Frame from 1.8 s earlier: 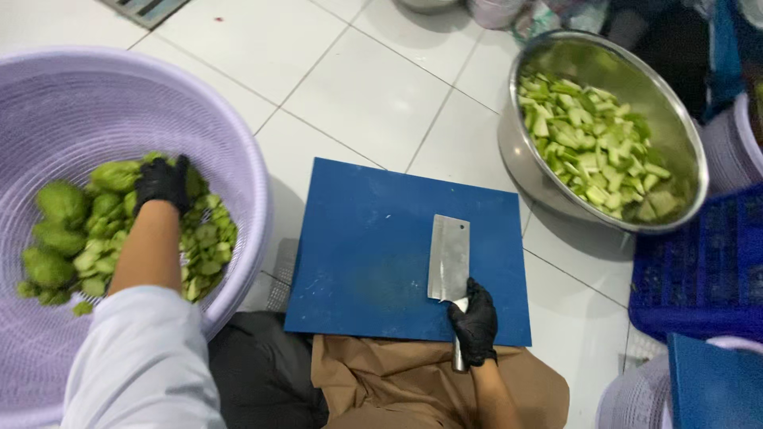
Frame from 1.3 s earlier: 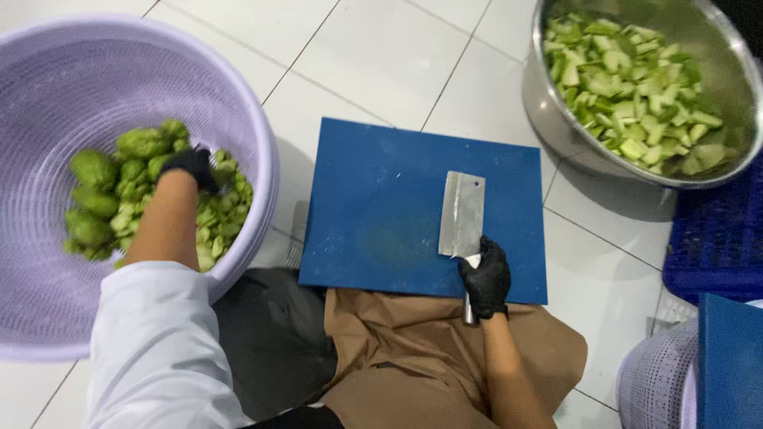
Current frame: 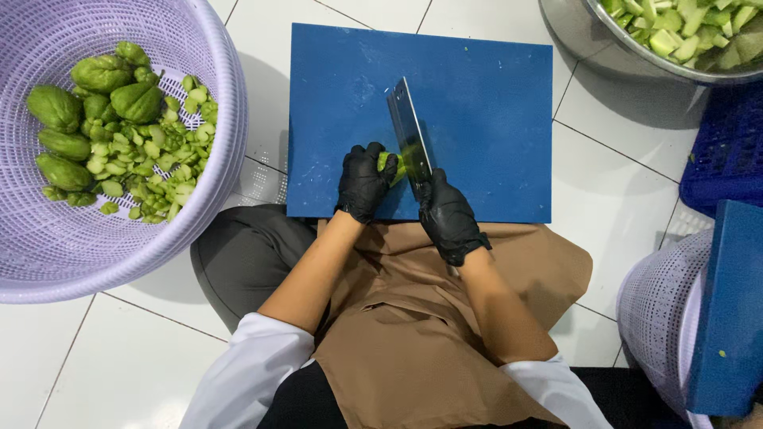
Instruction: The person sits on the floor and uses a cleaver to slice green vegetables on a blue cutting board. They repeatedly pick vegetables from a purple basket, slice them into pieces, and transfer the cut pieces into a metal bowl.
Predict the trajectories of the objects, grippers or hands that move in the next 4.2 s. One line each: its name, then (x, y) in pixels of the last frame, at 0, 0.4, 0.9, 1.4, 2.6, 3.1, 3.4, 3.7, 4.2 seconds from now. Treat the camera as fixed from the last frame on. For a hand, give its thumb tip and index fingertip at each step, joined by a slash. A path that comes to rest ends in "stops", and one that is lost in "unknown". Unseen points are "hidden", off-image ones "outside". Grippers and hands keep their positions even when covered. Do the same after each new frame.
steel cleaver: (412, 141) (403, 129) (429, 142) (425, 146) (463, 153) (520, 147) (527, 157) (514, 154) (515, 151)
green chayote: (389, 167) (387, 167) (395, 180) (399, 180) (386, 177) stops
left hand: (394, 159)/(384, 150) (391, 159)/(373, 154) (402, 206)/(389, 160) (408, 201)/(386, 159) (423, 148)/(452, 144) (443, 161)/(453, 151) (470, 191)/(477, 178) (467, 181)/(473, 169) (190, 92)/(188, 80)
right hand: (426, 187)/(429, 174) (411, 173)/(416, 161) (440, 182)/(444, 173) (438, 194)/(441, 188) (476, 185)/(471, 187) (514, 178)/(510, 177) (519, 178)/(516, 174) (509, 172)/(508, 169) (509, 173)/(509, 171)

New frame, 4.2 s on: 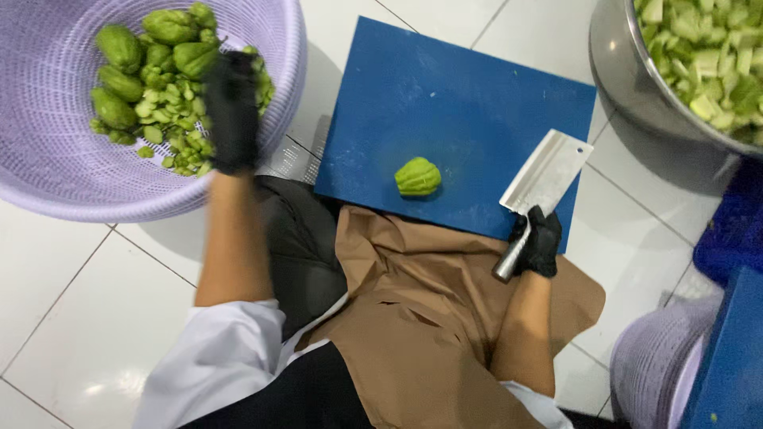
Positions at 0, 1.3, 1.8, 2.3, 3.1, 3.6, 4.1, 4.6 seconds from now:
steel cleaver: (542, 185) (470, 161) (466, 160) (477, 160) (481, 158) (483, 162) (460, 166) (453, 156)
green chayote: (417, 178) (453, 174) (455, 174) (469, 172) (479, 168) (441, 173) stops
left hand: (254, 64)/(255, 53) (445, 179)/(444, 158) (452, 180)/(449, 158) (457, 180)/(455, 161) (476, 190)/(477, 156) (430, 181)/(431, 157) (435, 177)/(433, 155) (436, 178)/(435, 155)
right hand: (533, 204)/(532, 202) (470, 228)/(486, 205) (460, 228)/(475, 209) (485, 220)/(496, 199) (476, 198)/(477, 195) (483, 207)/(482, 204) (462, 213)/(467, 202) (449, 208)/(456, 200)

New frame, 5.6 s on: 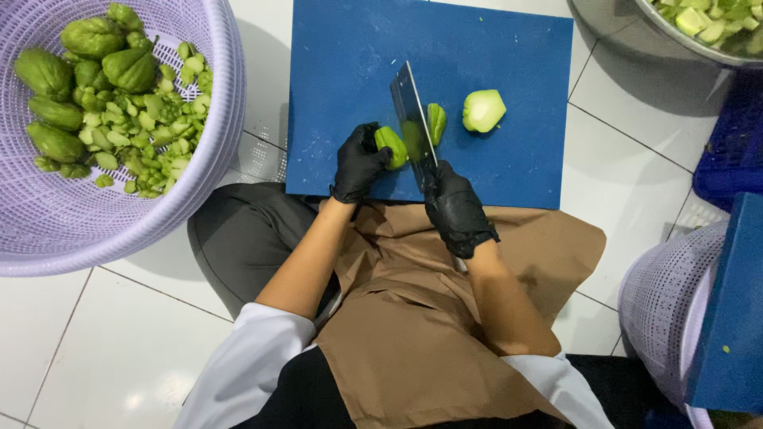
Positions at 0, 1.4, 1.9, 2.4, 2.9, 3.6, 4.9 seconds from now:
steel cleaver: (415, 133) (400, 109) (405, 130) (401, 128) (396, 104) (493, 109) (396, 138)
green chayote: (390, 148) (394, 144) (396, 146) (396, 145) (397, 142) (399, 126) (383, 144)
left hand: (389, 149)/(378, 123) (392, 147)/(381, 122) (396, 143)/(383, 121) (397, 145)/(384, 122) (397, 142)/(384, 120) (435, 115)/(432, 81) (383, 141)/(373, 124)
right hand: (429, 179)/(428, 174) (414, 155)/(416, 150) (423, 179)/(428, 178) (421, 180)/(425, 171) (410, 141)/(414, 144) (484, 145)/(482, 150) (416, 188)/(418, 187)

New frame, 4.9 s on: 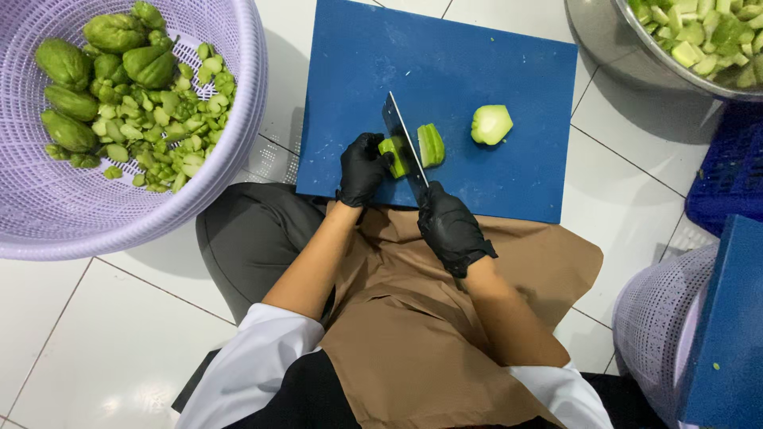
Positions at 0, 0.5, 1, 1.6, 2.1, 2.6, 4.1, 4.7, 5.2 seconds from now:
steel cleaver: (407, 150) (398, 123) (503, 126) (456, 151) (444, 149) (429, 151) (438, 158) (438, 161) (453, 145)
green chayote: (392, 156) (391, 156) (432, 140) (412, 128) (406, 120) (409, 122) hidden hidden hidden
green chayote half: (491, 125) (491, 125) (491, 125) (491, 125) (491, 125) (491, 125) (491, 125) (449, 100) (417, 164)
left hand: (392, 153)/(383, 137) (390, 152)/(383, 134) (449, 157)/(432, 113) (416, 134)/(420, 110) (412, 129)/(412, 98) (412, 130)/(412, 102) (424, 168)/(419, 135) (458, 95)/(443, 68) (406, 173)/(399, 155)
right hand: (424, 200)/(425, 198) (411, 164)/(411, 160) (495, 158)/(495, 163) (460, 175)/(455, 176) (443, 173)/(447, 169) (436, 176)/(439, 173) outside (437, 200)/(453, 193) (453, 201)/(459, 189)

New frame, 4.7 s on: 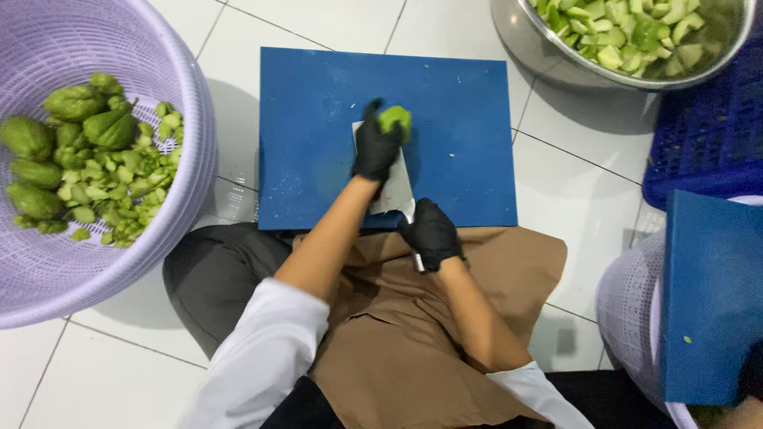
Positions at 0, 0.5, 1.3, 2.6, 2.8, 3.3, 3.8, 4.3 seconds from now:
steel cleaver: (389, 181) (391, 165) (386, 173) (386, 152) (401, 158) (379, 167) (378, 171) (371, 170)
green chayote half: (395, 124) (374, 186) (385, 178) (379, 160) (380, 166) (367, 184) (371, 183) (373, 182)
left hand: (401, 118)/(383, 96) (364, 196)/(355, 180) (375, 185)/(372, 173) (361, 103)/(359, 81) (376, 171)/(386, 151) (363, 178)/(356, 157) stops
right hand: (399, 218)/(414, 209) (407, 216)/(412, 204) (420, 228)/(420, 216) (402, 199)/(410, 193) (414, 199)/(413, 202) (395, 209)/(402, 210) (401, 226)/(410, 227) (395, 223)/(404, 221)

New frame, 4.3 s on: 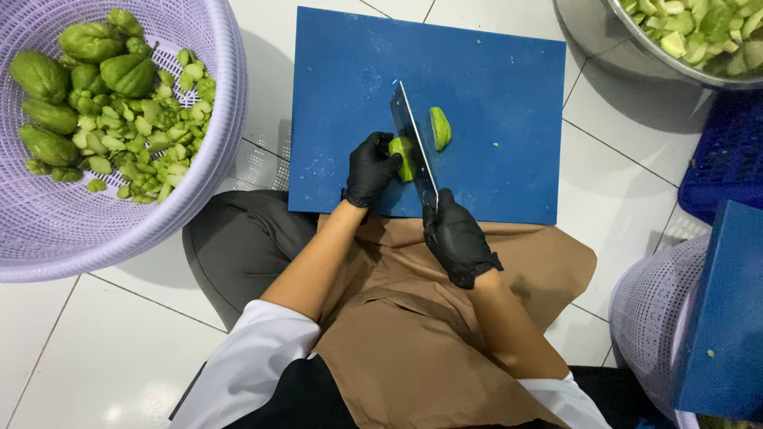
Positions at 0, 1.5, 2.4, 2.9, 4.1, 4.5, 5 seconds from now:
steel cleaver: (415, 150) (469, 136) (501, 135) (471, 143) (467, 150) stops
green chayote half: (402, 158) (435, 131) (434, 124) (413, 166) (410, 149) (419, 162) (414, 157)
left hand: (400, 156)/(392, 135) (438, 136)/(436, 113) (431, 136)/(435, 105) (392, 157)/(373, 126) (409, 142)/(394, 110) (393, 131)/(384, 115) (427, 159)/(420, 142)
right hand: (427, 207)/(436, 205) (474, 184)/(468, 175) (495, 168)/(496, 175) (468, 183)/(494, 177) (425, 152)/(427, 124) (417, 150)/(421, 134) (433, 144)/(415, 129)

